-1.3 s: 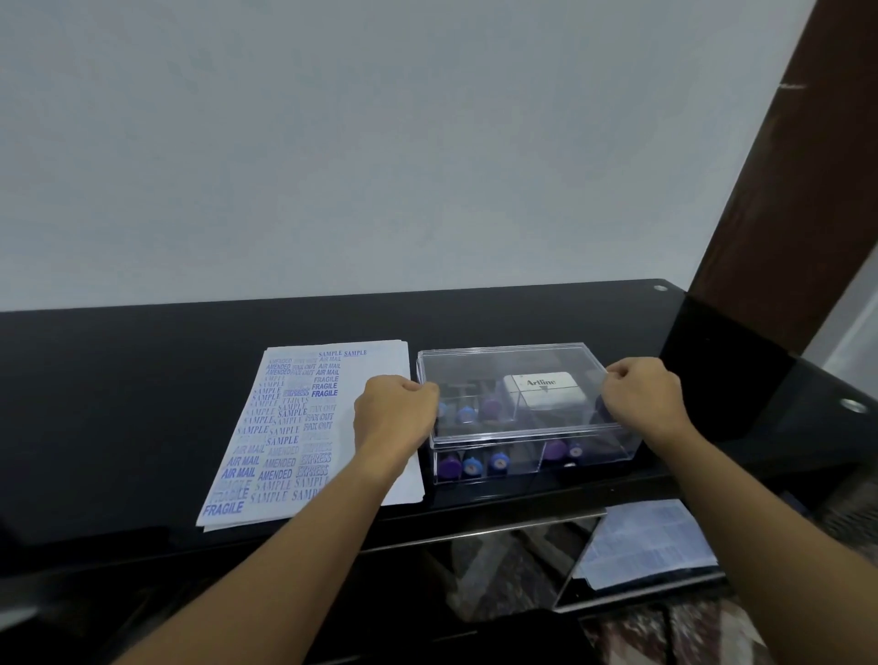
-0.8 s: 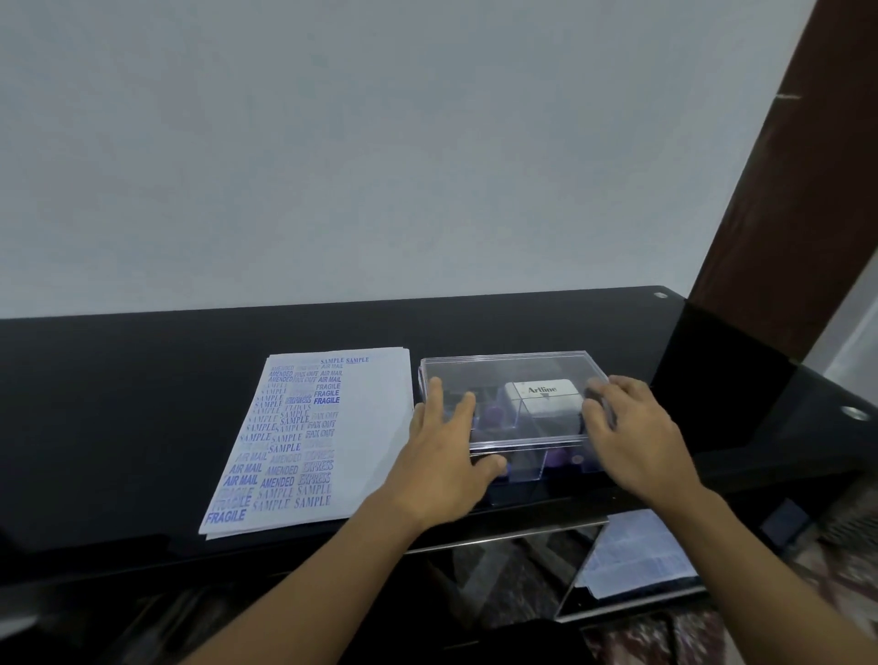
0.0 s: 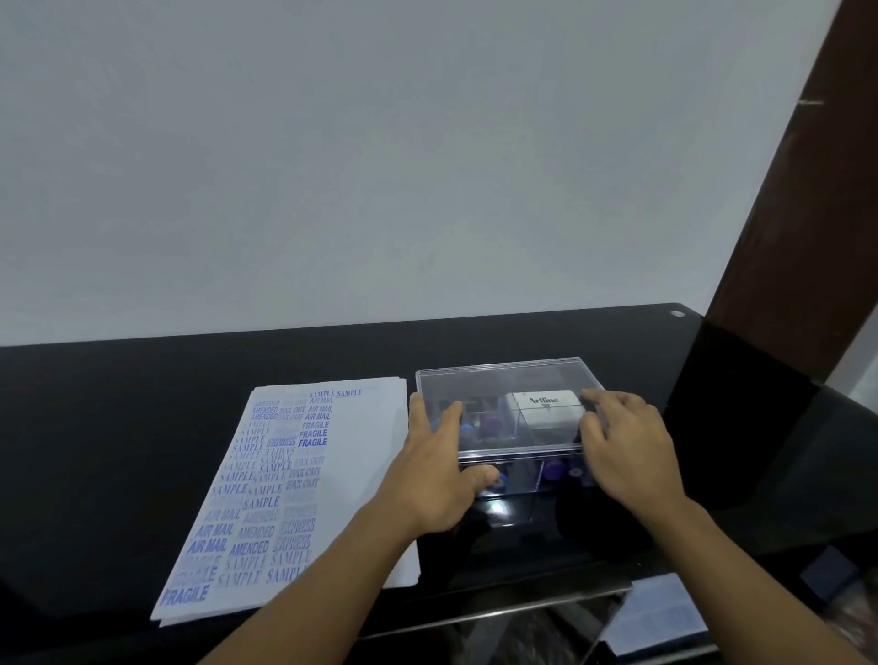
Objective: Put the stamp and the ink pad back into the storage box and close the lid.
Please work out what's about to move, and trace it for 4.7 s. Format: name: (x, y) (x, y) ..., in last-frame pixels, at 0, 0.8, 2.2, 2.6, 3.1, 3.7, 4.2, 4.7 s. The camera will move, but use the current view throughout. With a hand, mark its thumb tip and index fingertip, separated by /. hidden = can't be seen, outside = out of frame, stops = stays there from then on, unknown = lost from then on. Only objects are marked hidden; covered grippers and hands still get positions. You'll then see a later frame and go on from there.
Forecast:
clear plastic storage box with lid: (514, 426) (473, 338) (458, 317) stops
stack of stamped white paper: (310, 480) (310, 480) (310, 480) (310, 480) (310, 480) (319, 470) (319, 442) (328, 389)
left hand: (495, 468)/(461, 396) (454, 358)/(430, 321) (414, 306)/(390, 272) (331, 310)/(313, 278) (215, 480)/(195, 450) (200, 599)/(199, 526) (221, 532)/(214, 474) (251, 450)/(247, 415)
right hand: (594, 415)/(584, 398) (523, 325)/(525, 323) (509, 291)/(516, 287) (455, 314)/(452, 304) (400, 467)/(405, 460) (359, 572)/(384, 504) (362, 523)/(392, 489) (370, 444)/(395, 421)

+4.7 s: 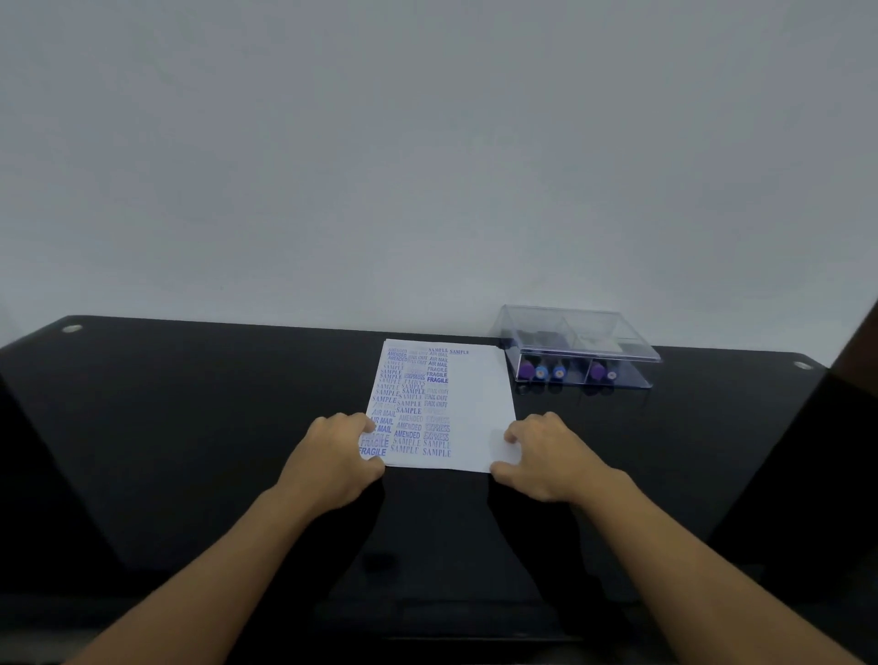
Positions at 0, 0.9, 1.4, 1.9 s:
left hand: (377, 450)/(371, 415) (393, 431)/(388, 398) stops
right hand: (493, 462)/(511, 442) (487, 434)/(497, 408) (476, 439)/(492, 410) (474, 440)/(492, 411)

